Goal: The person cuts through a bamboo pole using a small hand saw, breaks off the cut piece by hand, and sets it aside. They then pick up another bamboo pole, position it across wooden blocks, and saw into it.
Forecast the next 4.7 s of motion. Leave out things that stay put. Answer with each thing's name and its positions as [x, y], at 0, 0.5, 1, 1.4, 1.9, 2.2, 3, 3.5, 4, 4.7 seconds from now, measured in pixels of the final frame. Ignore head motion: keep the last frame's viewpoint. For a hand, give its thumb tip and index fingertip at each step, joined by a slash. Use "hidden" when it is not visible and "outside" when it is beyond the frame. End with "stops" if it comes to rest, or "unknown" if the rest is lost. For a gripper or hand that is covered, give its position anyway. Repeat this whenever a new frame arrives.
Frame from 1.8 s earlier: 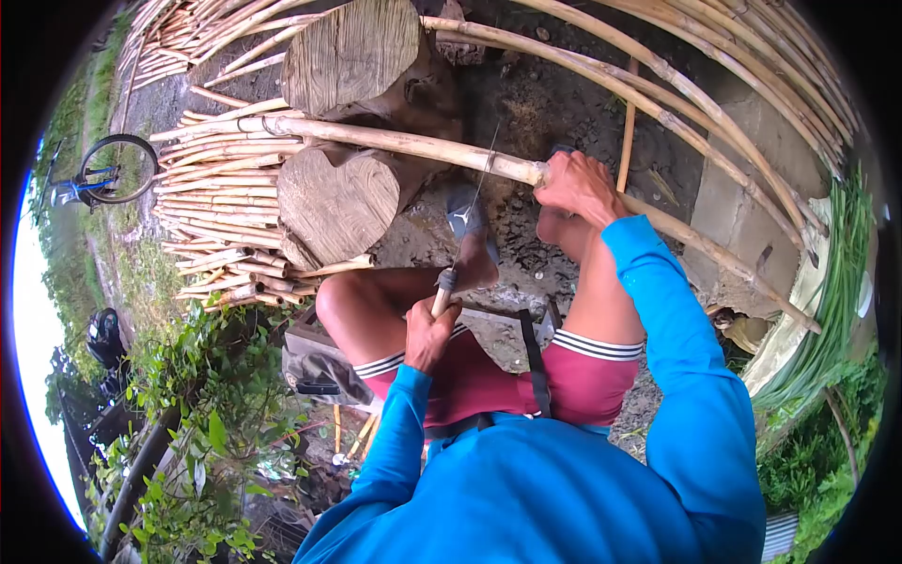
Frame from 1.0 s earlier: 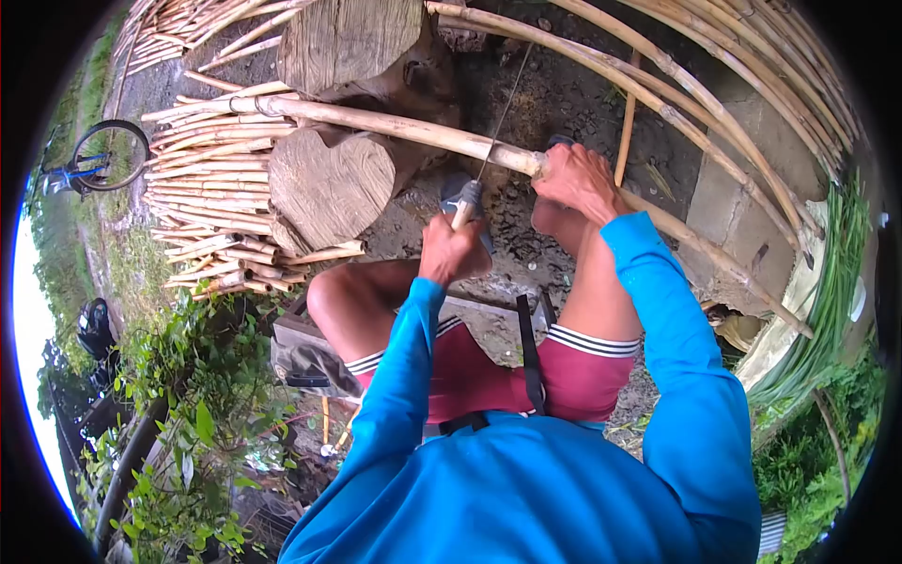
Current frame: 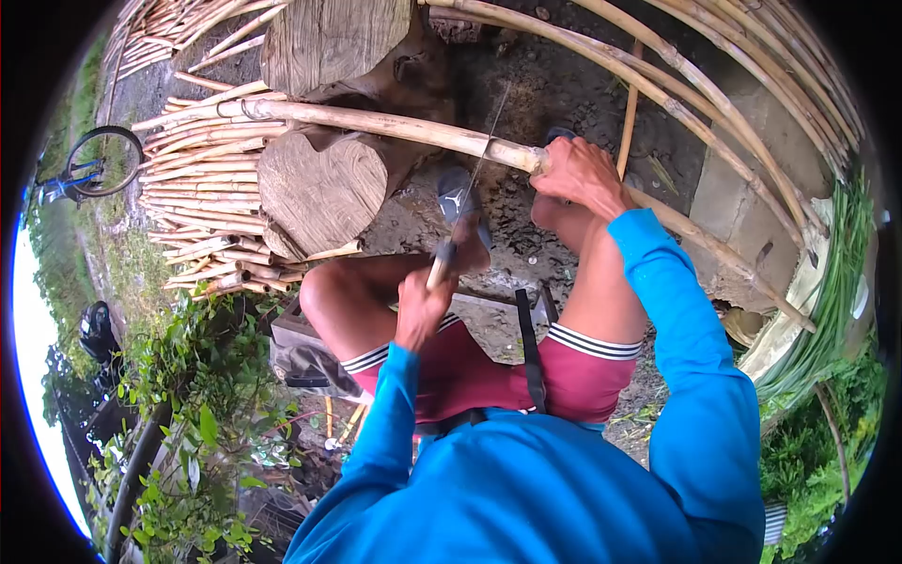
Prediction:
small hand saw with wooden handle: [452, 234] [448, 238] [463, 212] [432, 284] [431, 137] [476, 52] [475, 41] [468, 58] [459, 76] [437, 230]
long bamboo pole: [445, 135] [442, 137] [442, 131] [432, 132] [466, 131] [432, 118] [389, 128] [424, 122] [427, 131] [404, 122]
left hand: [453, 277]/[445, 281] [457, 274]/[451, 281] [464, 245]/[454, 252] [442, 319]/[435, 323] [438, 191]/[429, 194] [469, 110]/[462, 105] [454, 106]/[450, 112] [460, 127]/[450, 129] [457, 144]/[446, 135] [435, 270]/[438, 275]
right hand: [541, 174]/[553, 161] [541, 172]/[555, 157] [539, 177]/[552, 162] [541, 179]/[555, 165] [712, 222]/[709, 225] [755, 262]/[729, 244] [804, 353]/[794, 345] [766, 271]/[749, 270] [691, 241]/[672, 252] [507, 179]/[538, 178]

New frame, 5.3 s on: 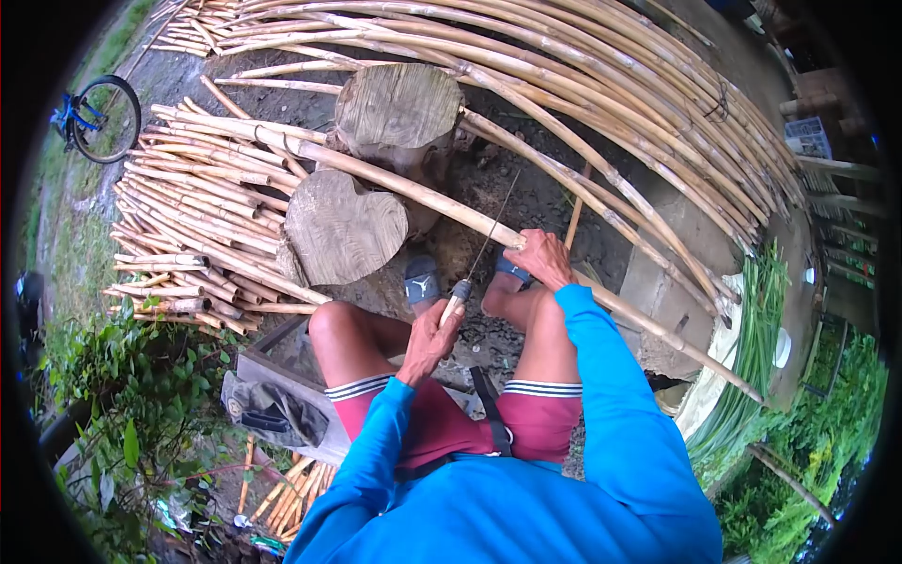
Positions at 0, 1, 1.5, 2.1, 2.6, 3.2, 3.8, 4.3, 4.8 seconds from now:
small hand saw with wooden handle: [467, 279] [464, 304] [462, 331] [478, 338] [495, 330] [531, 337] [536, 346] [533, 345] [539, 311]
long bamboo pole: [444, 204] [470, 251] [460, 261] [485, 243] [492, 253] [505, 264] [510, 270] stops
left hand: [460, 310]/[455, 325] [452, 338]/[459, 350] [448, 362]/[446, 374] [465, 367]/[460, 381] [480, 360]/[478, 371] [518, 365]/[510, 380] [524, 371]/[517, 384] [523, 364]/[509, 387] [523, 335]/[513, 350]
right hand: [509, 253]/[521, 246] [535, 324]/[552, 322] [530, 344]/[540, 341] [568, 323]/[579, 325] [564, 324]/[575, 331] [562, 317]/[575, 320] stops

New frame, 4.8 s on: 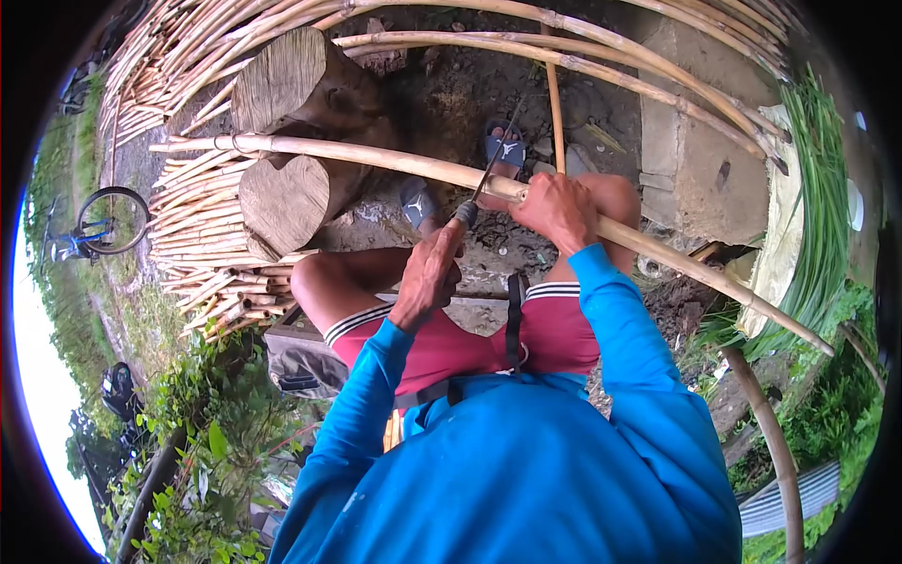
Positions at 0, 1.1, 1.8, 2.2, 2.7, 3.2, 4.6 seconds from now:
small hand saw with wooden handle: [474, 200] [445, 285] [447, 287] [446, 289] [456, 275] [477, 206] [454, 267]
left hand: [455, 234]/[461, 253] [442, 328]/[433, 336] [443, 332]/[437, 335] [443, 334]/[438, 337] [454, 321]/[450, 326] [475, 259]/[465, 272] [445, 312]/[440, 312]

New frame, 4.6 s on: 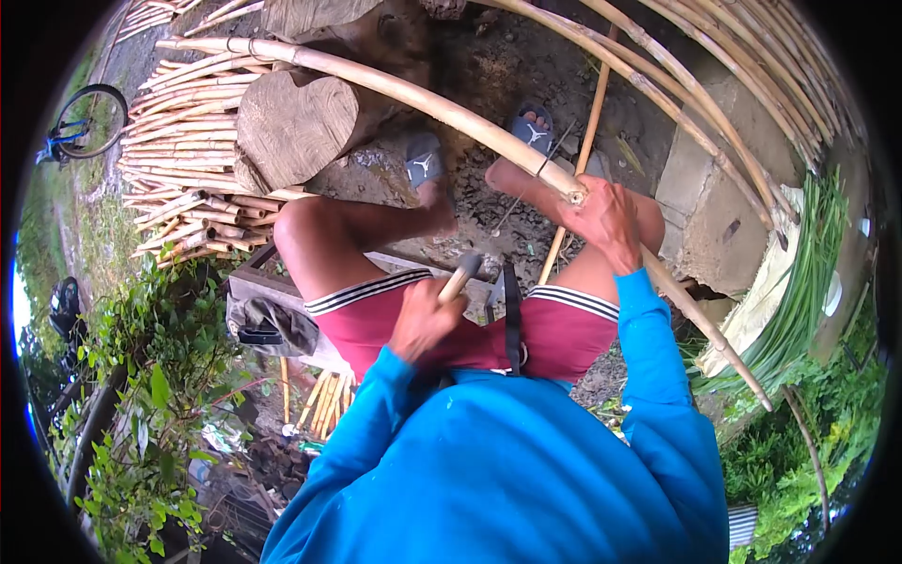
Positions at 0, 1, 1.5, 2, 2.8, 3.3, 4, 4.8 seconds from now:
small hand saw with wooden handle: [482, 251] [510, 202] [497, 228] [421, 195] [452, 114] [428, 129] [274, 162] [252, 145]
long bamboo pole: [458, 117] [448, 103] [451, 83] [329, 56] stops
cut bamboo piece: hidden hidden hidden [640, 221] [663, 239] [766, 377] [773, 231] [762, 40]
left hand: [463, 298]/[453, 295] [489, 253]/[481, 253] [476, 267]/[473, 264] [416, 258]/[415, 251] [449, 182]/[445, 176] [435, 188]/[431, 204] [304, 186]/[317, 196] [283, 157]/[293, 178]
right hand: [563, 198]/[578, 187] [559, 199]/[575, 183] [579, 172]/[587, 177] [582, 184]/[600, 164] [710, 314]/[688, 292] [732, 355]/[727, 351] [801, 334]/[798, 332] [691, 49]/[706, 51]

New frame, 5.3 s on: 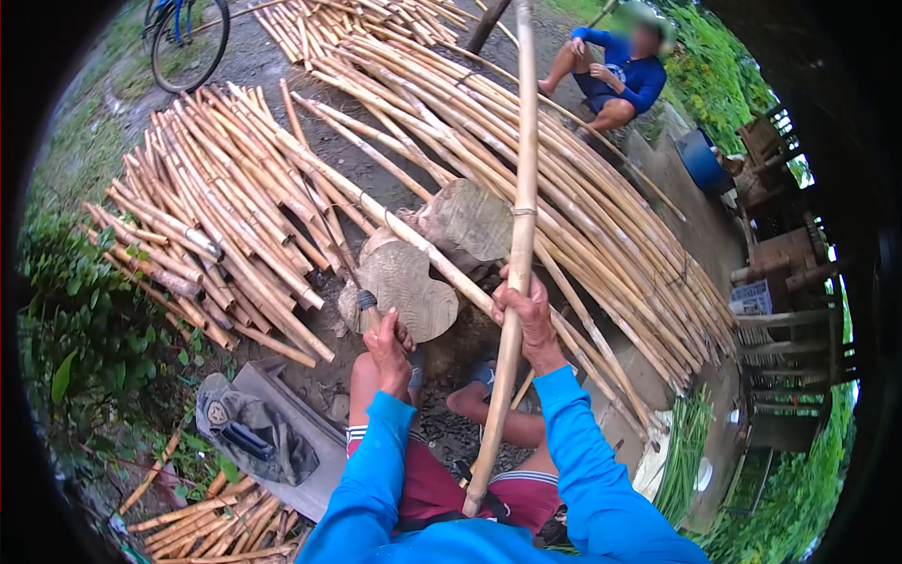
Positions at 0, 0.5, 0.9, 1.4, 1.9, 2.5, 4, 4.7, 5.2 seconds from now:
small hand saw with wooden handle: [361, 289] [308, 311] [319, 303] [352, 291] [352, 296] [341, 303] [346, 290] [440, 299] [418, 369]
long bamboo pole: [395, 223] [395, 223] [395, 223] [395, 223] [395, 223] [445, 273] [432, 235] [437, 286] [279, 292]
cut bamboo piece: [521, 254] [376, 299] [420, 312] [414, 318] [413, 247] [440, 265] [437, 248] [453, 294] [310, 297]
left hand: [391, 309]/[391, 326] [343, 319]/[343, 323] [353, 310]/[360, 322] [385, 308]/[387, 321] [384, 314]/[382, 323] [375, 320]/[373, 327] [379, 311]/[377, 314] [465, 331]/[475, 324] unknown
right hand: [501, 292]/[503, 274] [363, 315]/[365, 303] [405, 321]/[414, 321] [516, 432]/[524, 417] [526, 365]/[544, 350] [532, 324]/[522, 334] [542, 348]/[550, 331] [606, 514]/[628, 476] unknown

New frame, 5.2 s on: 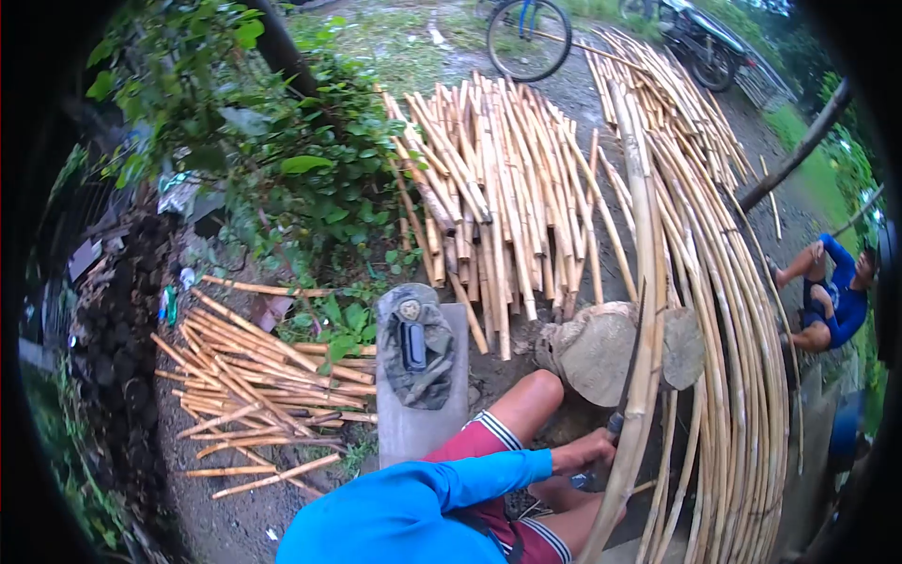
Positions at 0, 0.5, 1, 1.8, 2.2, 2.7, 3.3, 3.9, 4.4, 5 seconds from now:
small hand saw with wooden handle: [594, 406] [529, 447] [283, 391] [260, 411] [224, 401] [281, 357] [570, 393] [627, 416] [630, 416] [622, 421]
long bamboo pole: [565, 286] [482, 222] [332, 368] [307, 418] [270, 395] hidden hidden hidden hidden hidden
cut bamboo piece: [547, 305] [461, 234] [345, 365] [328, 427] [289, 401] hidden hidden hidden hidden hidden

